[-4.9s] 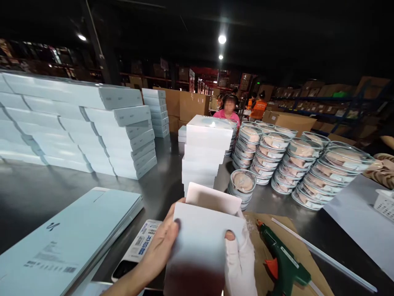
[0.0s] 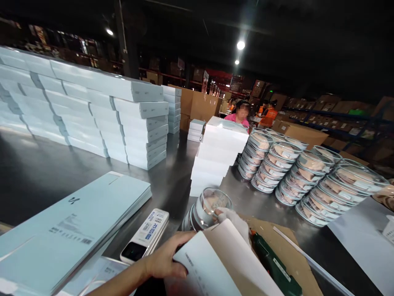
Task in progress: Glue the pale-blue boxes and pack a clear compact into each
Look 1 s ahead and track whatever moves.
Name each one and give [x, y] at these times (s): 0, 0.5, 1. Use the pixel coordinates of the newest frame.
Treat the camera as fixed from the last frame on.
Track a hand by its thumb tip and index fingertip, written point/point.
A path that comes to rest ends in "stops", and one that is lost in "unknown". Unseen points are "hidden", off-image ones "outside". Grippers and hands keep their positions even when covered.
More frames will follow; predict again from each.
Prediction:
pale-blue box: [219, 263] [199, 256] [203, 249]
left hand: [185, 282]/[205, 245] [174, 282]/[196, 229] [172, 281]/[181, 221]

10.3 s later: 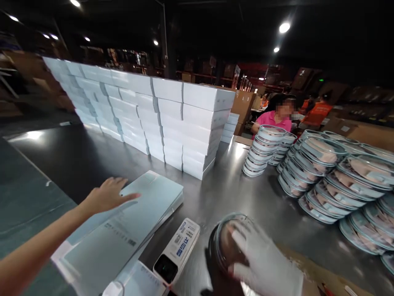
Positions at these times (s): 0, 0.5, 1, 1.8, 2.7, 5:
clear round compact: [233, 244] [262, 217] [332, 273] stops
pale-blue box: [123, 226] [119, 225] [217, 278] outside [267, 286] outside
left hand: [132, 176]/[132, 173] [118, 182]/[112, 185] outside/[219, 288] outside/[256, 239] [242, 261]/[242, 233] outside
right hand: [231, 261]/[224, 227] [259, 225]/[256, 206] outside outside outside/[350, 290] outside

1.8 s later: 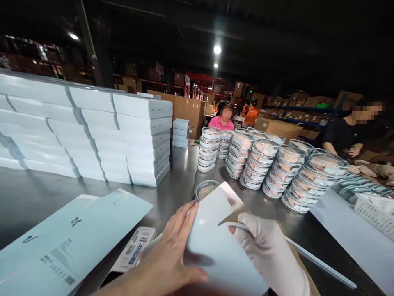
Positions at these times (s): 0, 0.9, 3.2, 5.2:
green hot glue gun: [270, 260] [270, 260] [268, 266] [249, 237]
clear round compact: [207, 191] [207, 191] [207, 191] [224, 180]
pale-blue box: [215, 247] [204, 234] outside [179, 242]
left hand: [201, 273]/[194, 206] [175, 219]/[180, 204] outside/[178, 281] [152, 253]/[162, 235]
right hand: [232, 223]/[236, 242] [224, 231]/[241, 209] [274, 265]/[272, 277] [233, 176]/[231, 176]

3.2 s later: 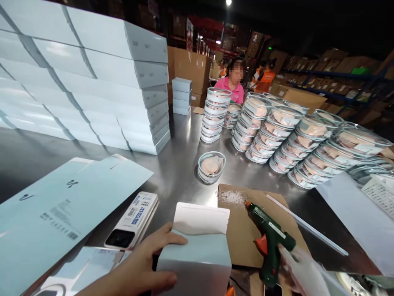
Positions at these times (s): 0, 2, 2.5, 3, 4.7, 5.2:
green hot glue gun: [271, 237] [256, 211] [256, 211] [256, 211] hidden hidden
clear round compact: [211, 167] [236, 152] [212, 201] [200, 199] hidden hidden
pale-blue box: [197, 255] [176, 211] [203, 222] [196, 219] [205, 206] [204, 212]
left hand: [164, 283]/[181, 241] [150, 222]/[163, 202] [181, 230]/[187, 197] [165, 218]/[181, 204] [200, 218]/[206, 195] [190, 218]/[195, 194]
right hand: [277, 236]/[272, 244] [245, 146]/[242, 148] [235, 183]/[233, 171] [214, 218]/[215, 197] unknown

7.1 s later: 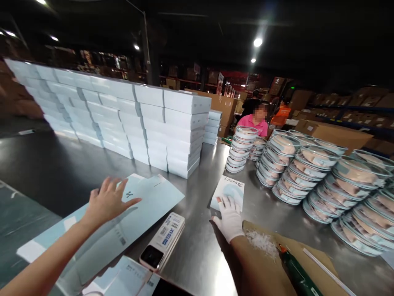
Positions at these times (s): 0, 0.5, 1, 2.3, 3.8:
pale-blue box: [111, 224] [141, 237] [186, 256] outside [245, 249]
right hand: [214, 217]/[216, 197] [220, 223]/[217, 211] [227, 277]/[212, 268] outside/[266, 293] [275, 254]/[285, 228]

